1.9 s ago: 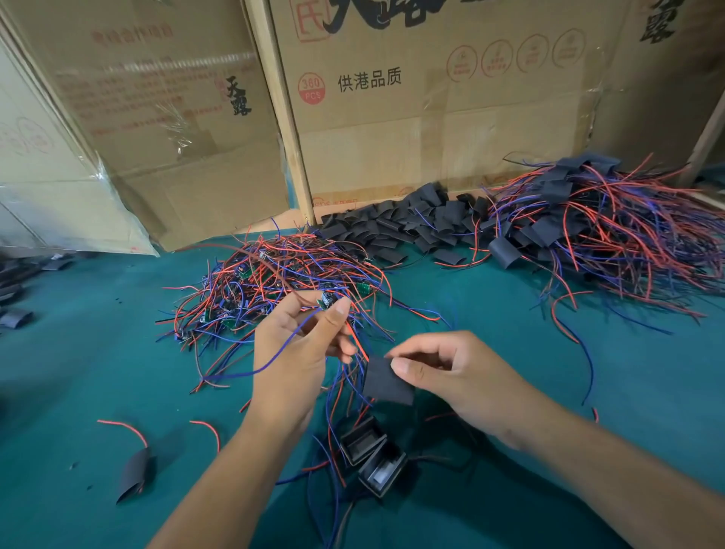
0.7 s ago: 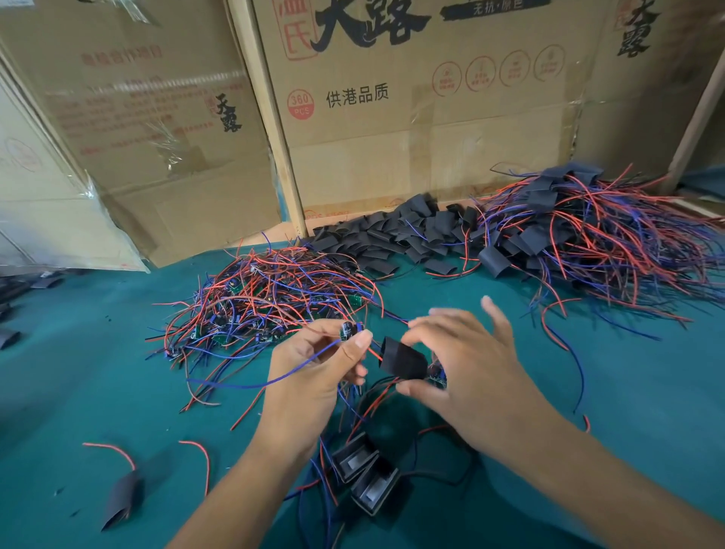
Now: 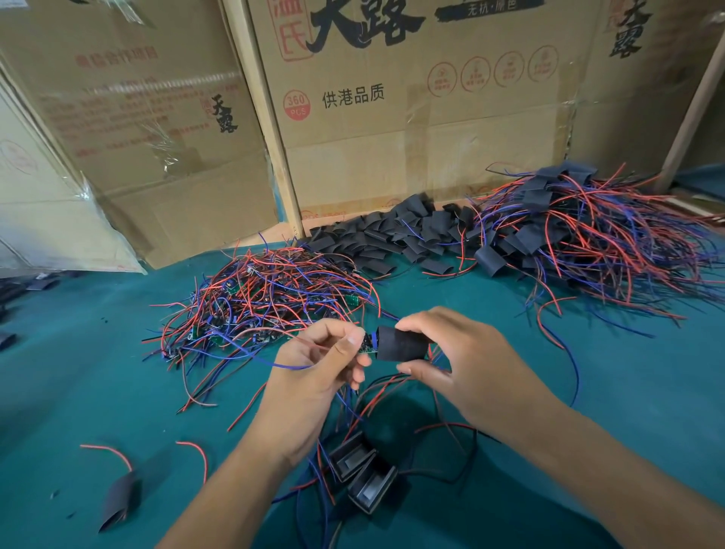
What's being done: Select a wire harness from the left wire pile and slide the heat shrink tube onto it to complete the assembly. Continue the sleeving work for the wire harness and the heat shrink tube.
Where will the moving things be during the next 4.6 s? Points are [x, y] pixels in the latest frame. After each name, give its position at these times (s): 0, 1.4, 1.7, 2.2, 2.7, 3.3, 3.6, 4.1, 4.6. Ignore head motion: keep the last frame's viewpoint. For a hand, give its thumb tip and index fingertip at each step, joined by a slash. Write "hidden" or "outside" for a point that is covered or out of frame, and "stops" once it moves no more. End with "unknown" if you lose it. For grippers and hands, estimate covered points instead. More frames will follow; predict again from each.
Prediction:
wire harness with small circuit board: [369, 342] [381, 347] [381, 349] [421, 309] [552, 167] hidden hidden hidden hidden
black heat shrink tube: [401, 344] [402, 347] [402, 352] [429, 307] [555, 164] hidden hidden hidden hidden
left hand: [361, 337]/[363, 341] [372, 347]/[375, 351] [375, 347]/[380, 355] [364, 342]/[384, 342] [343, 335]/[355, 350] [313, 347]/[316, 354] [294, 338]/[281, 338] [312, 339]/[287, 335] [309, 329]/[307, 317]
right hand: [399, 365]/[397, 332] [399, 360]/[395, 333] [403, 364]/[395, 340] [426, 316]/[433, 305] [574, 166]/[573, 164] [445, 295]/[442, 280] [439, 324]/[436, 311] [433, 326]/[430, 317] [431, 326]/[428, 321]

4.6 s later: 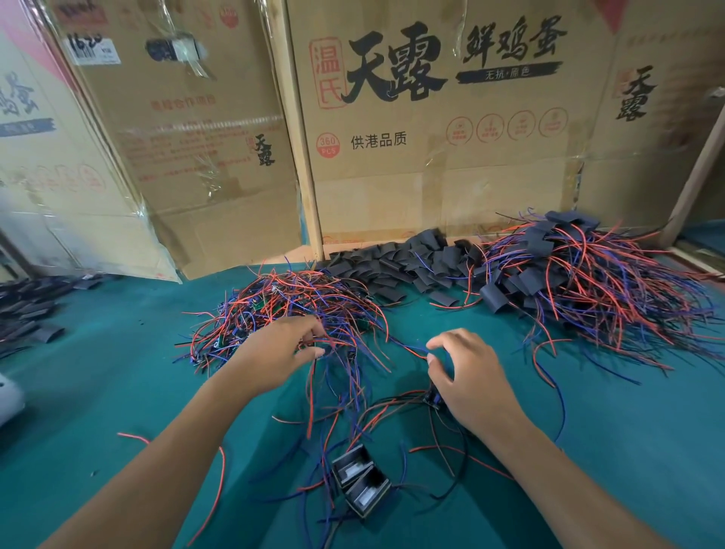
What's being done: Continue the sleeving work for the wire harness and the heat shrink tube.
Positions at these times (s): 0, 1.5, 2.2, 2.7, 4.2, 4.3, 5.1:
wire harness with small circuit board: [308, 343] [360, 336] [362, 334] [380, 342] [310, 311] stops
left hand: [322, 348]/[321, 336] [355, 324]/[369, 333] [357, 326]/[370, 332] [373, 334]/[392, 340] [297, 304]/[316, 300] [297, 304]/[315, 303] [302, 306]/[315, 308]
right hand: [431, 355]/[429, 350] [479, 291]/[492, 280] [438, 295]/[454, 300] [389, 380]/[376, 371] [413, 385]/[378, 381] [412, 388]/[377, 382] [414, 380]/[377, 375]

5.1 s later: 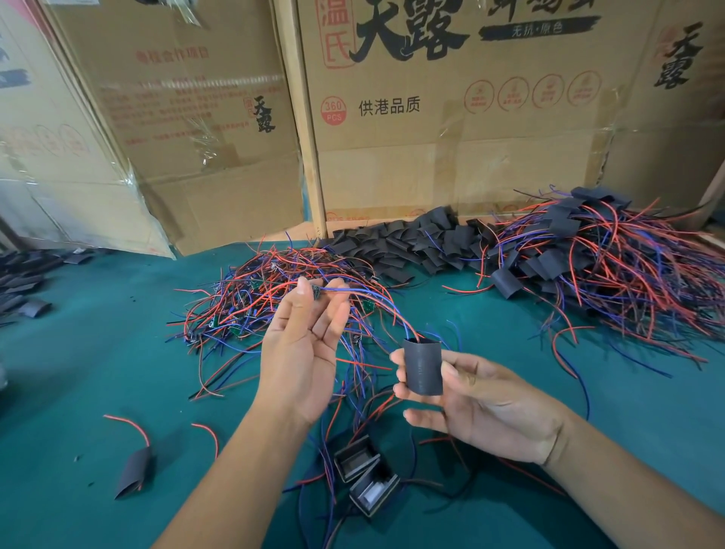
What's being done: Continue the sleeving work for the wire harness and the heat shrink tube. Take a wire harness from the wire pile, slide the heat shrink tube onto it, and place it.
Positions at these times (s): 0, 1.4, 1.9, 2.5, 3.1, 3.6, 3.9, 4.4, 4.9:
wire harness with small circuit board: [316, 291] [410, 331] [416, 336] [422, 343] [406, 345] [408, 348] [412, 343] [400, 345] [589, 137]
black heat shrink tube: [423, 367] [429, 357] [430, 359] [430, 353] [404, 342] [406, 345] [409, 341] [400, 344] [594, 136]
left hand: [303, 283]/[318, 286] [393, 312]/[420, 322] [411, 323]/[432, 332] [414, 332]/[411, 363] [406, 335]/[412, 344] [408, 338]/[411, 345] [412, 341]/[412, 336] [424, 352]/[413, 345] [406, 344]/[411, 340]
right hand: [429, 368]/[386, 362] [432, 352]/[391, 367] [429, 352]/[390, 368] [428, 345]/[399, 363] [423, 364]/[415, 376] [421, 366]/[414, 380] [425, 352]/[428, 344] [412, 358]/[412, 353] [603, 141]/[601, 130]

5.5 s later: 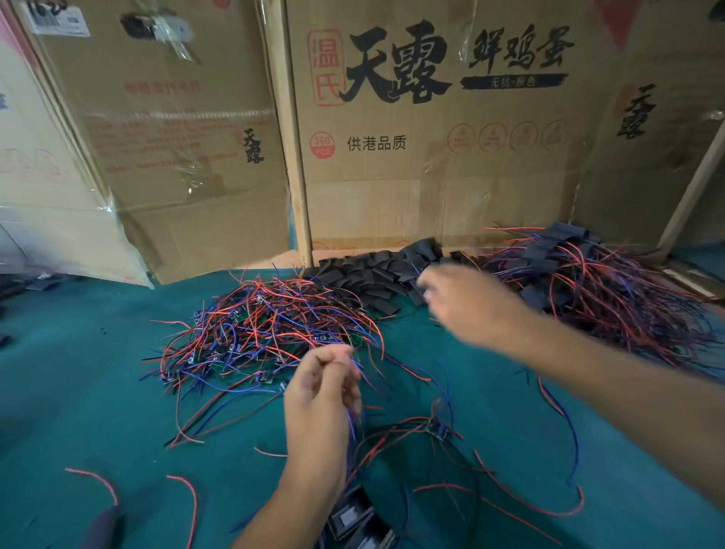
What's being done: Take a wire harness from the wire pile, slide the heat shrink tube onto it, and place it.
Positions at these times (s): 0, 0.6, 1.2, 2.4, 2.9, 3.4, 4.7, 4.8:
wire harness with small circuit board: hidden hidden [352, 335] [384, 377] [358, 371] [339, 360] [312, 347] [308, 347]
left hand: [342, 361]/[352, 361] [225, 329]/[229, 327] [272, 347]/[277, 340] [396, 373]/[398, 383] [364, 361]/[374, 368] [361, 360]/[362, 361] [310, 335]/[322, 339] [306, 336]/[317, 340]
right hand: [431, 290]/[425, 291] [319, 403]/[280, 395] [344, 340]/[355, 330] [390, 396]/[390, 380] [381, 294]/[387, 294] [391, 284]/[386, 286] [431, 426]/[422, 409] [437, 429]/[424, 408]

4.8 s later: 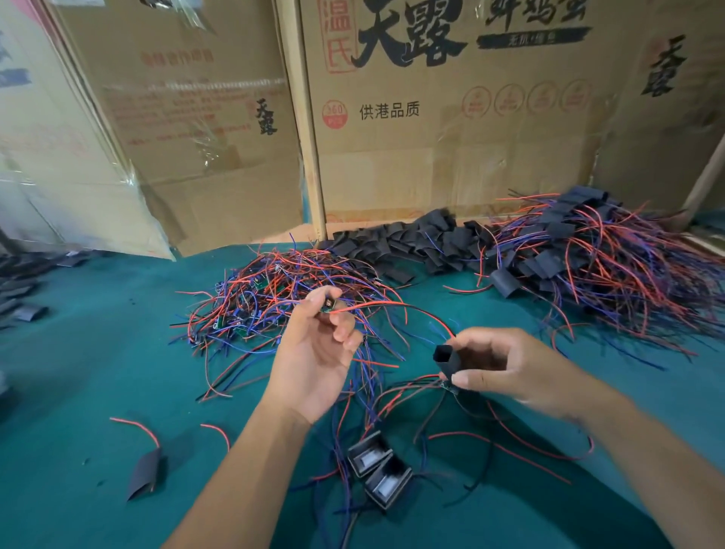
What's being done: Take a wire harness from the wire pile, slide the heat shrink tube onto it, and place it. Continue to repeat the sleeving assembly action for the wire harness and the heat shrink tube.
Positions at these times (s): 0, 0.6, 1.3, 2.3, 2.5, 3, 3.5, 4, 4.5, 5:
wire harness with small circuit board: [328, 304] [346, 315] [421, 336] [427, 340] [431, 332] [436, 340] [568, 172] hidden hidden hidden
black heat shrink tube: [447, 361] [450, 354] [455, 344] [446, 345] [450, 337] [448, 346] [572, 171] hidden hidden hidden
left hand: [326, 294]/[337, 298] [353, 308]/[361, 311] [414, 338]/[418, 330] [421, 339]/[421, 341] [417, 331]/[420, 332] [416, 324]/[425, 344] [397, 328]/[406, 339] [388, 328]/[395, 341] [329, 328]/[338, 329] [311, 342]/[306, 326]
right hand: [453, 380]/[440, 362] [454, 375]/[443, 353] [448, 359]/[443, 327] [440, 357]/[438, 329] [443, 348]/[441, 323] [442, 353]/[440, 331] [573, 181]/[572, 172] [604, 190]/[599, 171] [448, 347]/[440, 325] [464, 347]/[454, 334]

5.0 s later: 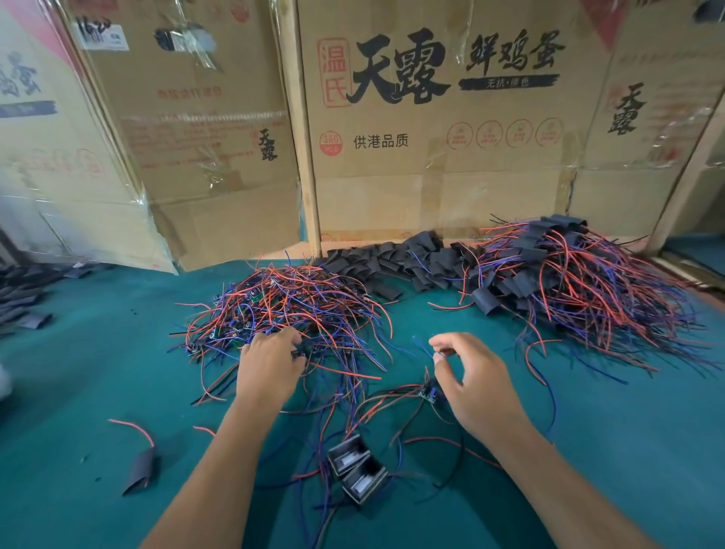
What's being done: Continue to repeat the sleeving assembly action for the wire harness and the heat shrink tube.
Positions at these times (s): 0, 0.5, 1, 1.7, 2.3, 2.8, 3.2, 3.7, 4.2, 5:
wire harness with small circuit board: [300, 351] [305, 307] [364, 248] [332, 240] [331, 231] [350, 296] [347, 305] [343, 314] [358, 318] [375, 354]
black heat shrink tube: hidden hidden hidden hidden [440, 292] [428, 378] [432, 384] [433, 385] [427, 384] [427, 384]
left hand: [301, 353]/[297, 337] [312, 306]/[306, 287] [362, 256]/[363, 239] [348, 249]/[340, 236] [342, 236]/[340, 227] [365, 304]/[358, 286] [357, 316]/[351, 296] [357, 320]/[351, 306] [373, 325]/[359, 308] [389, 360]/[393, 358]
right hand: [440, 359]/[431, 346] [435, 357]/[426, 352] [432, 357]/[423, 356] [462, 282]/[460, 282] [455, 289]/[458, 299] [418, 384]/[425, 375] [417, 391]/[424, 385] [414, 385]/[425, 385] [477, 305]/[486, 271] [434, 367]/[439, 372]

